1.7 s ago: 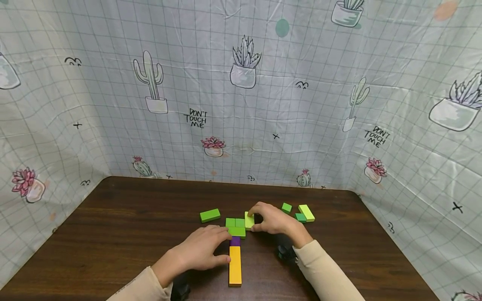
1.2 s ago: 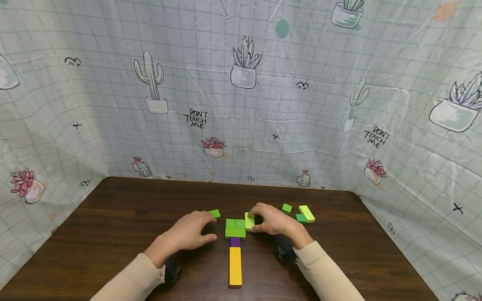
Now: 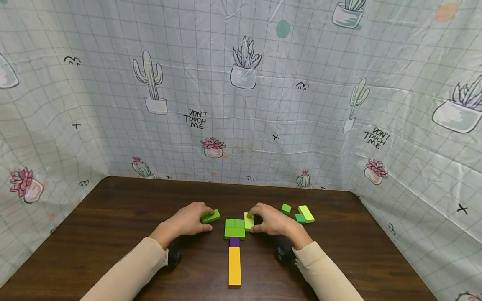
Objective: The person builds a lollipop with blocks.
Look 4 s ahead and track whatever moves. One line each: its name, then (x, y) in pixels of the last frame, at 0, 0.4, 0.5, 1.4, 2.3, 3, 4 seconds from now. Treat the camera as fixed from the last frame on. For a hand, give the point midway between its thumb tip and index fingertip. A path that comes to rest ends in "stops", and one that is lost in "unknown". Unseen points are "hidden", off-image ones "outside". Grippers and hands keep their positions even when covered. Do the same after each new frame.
green rectangular block: (212, 217) (214, 220) (215, 220) (222, 219) stops

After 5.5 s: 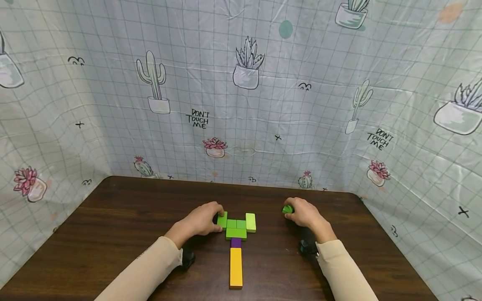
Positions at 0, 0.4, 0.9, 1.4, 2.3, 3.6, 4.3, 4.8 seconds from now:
small green square block: (288, 209) (288, 209) (276, 209) (259, 208) (236, 214) (232, 216) stops
right hand: (286, 210) (286, 209) (275, 208) (259, 208) (236, 212) (232, 215) stops

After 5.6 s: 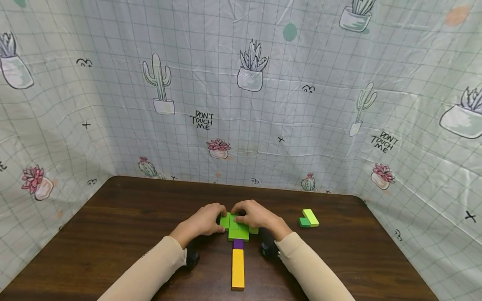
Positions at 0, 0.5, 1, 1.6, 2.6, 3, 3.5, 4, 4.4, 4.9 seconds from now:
small dark green square block: (304, 222) (304, 222) hidden hidden (303, 223) (293, 224) (288, 224) (286, 223) (284, 223) (272, 219)
right hand: (234, 215) (242, 213) (263, 215) (285, 220) (301, 221) (290, 222) (287, 223) (284, 222) (283, 223) (271, 218)

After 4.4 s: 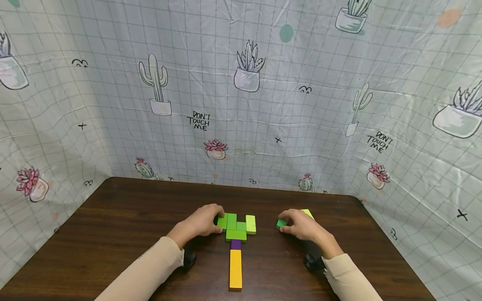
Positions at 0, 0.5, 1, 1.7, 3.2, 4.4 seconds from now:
small dark green square block: (282, 223) (270, 219) (256, 215) (243, 215) (241, 218) (241, 218)
right hand: (280, 223) (269, 218) (255, 213) (244, 212) (245, 214) (296, 215)

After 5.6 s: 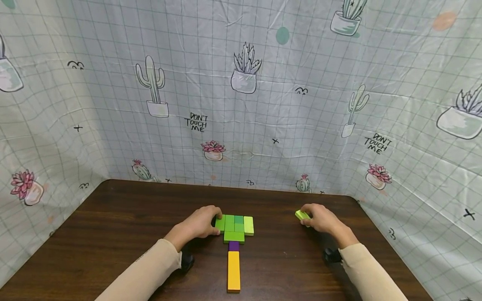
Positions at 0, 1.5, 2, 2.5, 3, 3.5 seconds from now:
lime rectangular block: (304, 217) (256, 211) (238, 209) (233, 211) (233, 212) hidden
right hand: (301, 215) (257, 208) (240, 207) (235, 208) (235, 210) unknown

